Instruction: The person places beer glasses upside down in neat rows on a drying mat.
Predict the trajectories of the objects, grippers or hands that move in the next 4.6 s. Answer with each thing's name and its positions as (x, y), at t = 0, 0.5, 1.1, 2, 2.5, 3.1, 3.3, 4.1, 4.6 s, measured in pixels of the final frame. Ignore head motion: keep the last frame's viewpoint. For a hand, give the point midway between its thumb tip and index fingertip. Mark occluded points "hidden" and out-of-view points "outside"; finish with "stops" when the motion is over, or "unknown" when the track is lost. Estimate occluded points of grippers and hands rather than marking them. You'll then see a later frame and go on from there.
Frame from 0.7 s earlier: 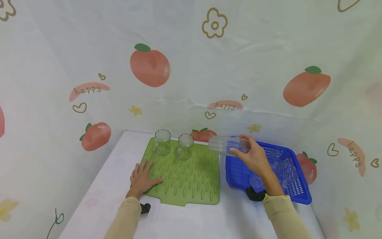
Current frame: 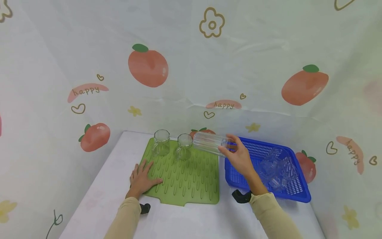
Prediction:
clear glass beer mug: (211, 143) (202, 146) (196, 151) (194, 156) (191, 160) (187, 161) (188, 161) (190, 162) (194, 161)
right hand: (221, 142) (213, 146) (207, 150) (205, 154) (202, 157) (200, 158) (200, 158) (201, 160) (206, 159)

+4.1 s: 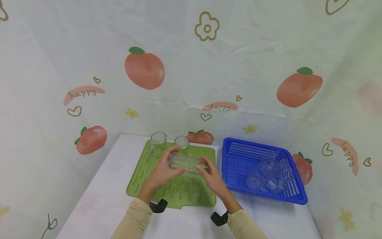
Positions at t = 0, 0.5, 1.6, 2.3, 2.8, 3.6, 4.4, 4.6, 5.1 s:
clear glass beer mug: (186, 164) (190, 163) (198, 151) (206, 154) stops
left hand: (181, 159) (186, 155) (203, 147) (213, 150) (211, 150) (211, 148) (207, 148) (202, 147) (191, 148)
right hand: (198, 162) (203, 161) (227, 159) (242, 159) (245, 161) (248, 162) (254, 165) (256, 166) (256, 169)

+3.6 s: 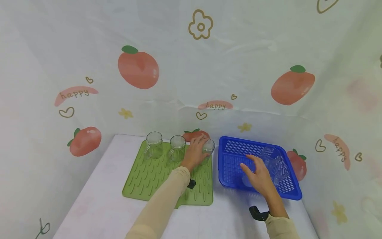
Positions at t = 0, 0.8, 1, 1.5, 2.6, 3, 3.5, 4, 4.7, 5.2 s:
clear glass beer mug: (253, 174) (253, 174) (253, 174) (253, 174) (252, 175) (251, 175) (251, 174) (250, 174) (249, 168) (245, 162)
left hand: (207, 147) (203, 146) (198, 146) (187, 147) (163, 157) (151, 159) (142, 166) (142, 173) stops
right hand: (244, 160) (250, 163) (251, 163) (252, 166) (253, 168) (253, 167) (253, 168) (253, 168) (254, 164) (251, 157)

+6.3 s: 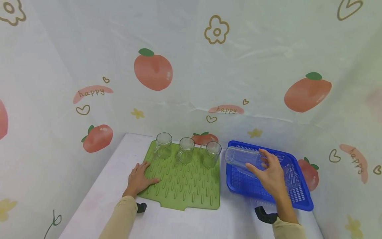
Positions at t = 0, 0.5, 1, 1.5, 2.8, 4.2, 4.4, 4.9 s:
clear glass beer mug: (244, 158) (235, 156) (222, 156) (208, 154) (178, 163) (171, 168) stops
left hand: (151, 172) (151, 172) (152, 172) (152, 171) (151, 171) (160, 156) stops
right hand: (253, 158) (247, 156) (235, 155) (221, 154) (190, 162) (182, 167) stops

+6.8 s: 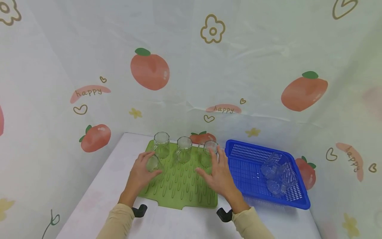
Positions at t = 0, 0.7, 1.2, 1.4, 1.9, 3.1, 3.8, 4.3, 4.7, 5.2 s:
left hand: (155, 163) (159, 163) (150, 155) (141, 154) (143, 165) (143, 178) (145, 181) stops
right hand: (202, 159) (208, 159) (211, 160) (213, 159) (224, 154) (237, 155) (253, 153) (261, 153) (264, 156) (266, 161)

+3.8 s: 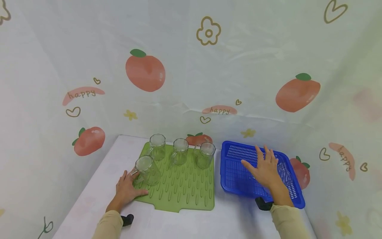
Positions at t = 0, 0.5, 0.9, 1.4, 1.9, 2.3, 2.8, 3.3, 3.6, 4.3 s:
right hand: (249, 154) (257, 154) (260, 157) (262, 161) (262, 164) (267, 161) (266, 160) (266, 159) (267, 159) (263, 158)

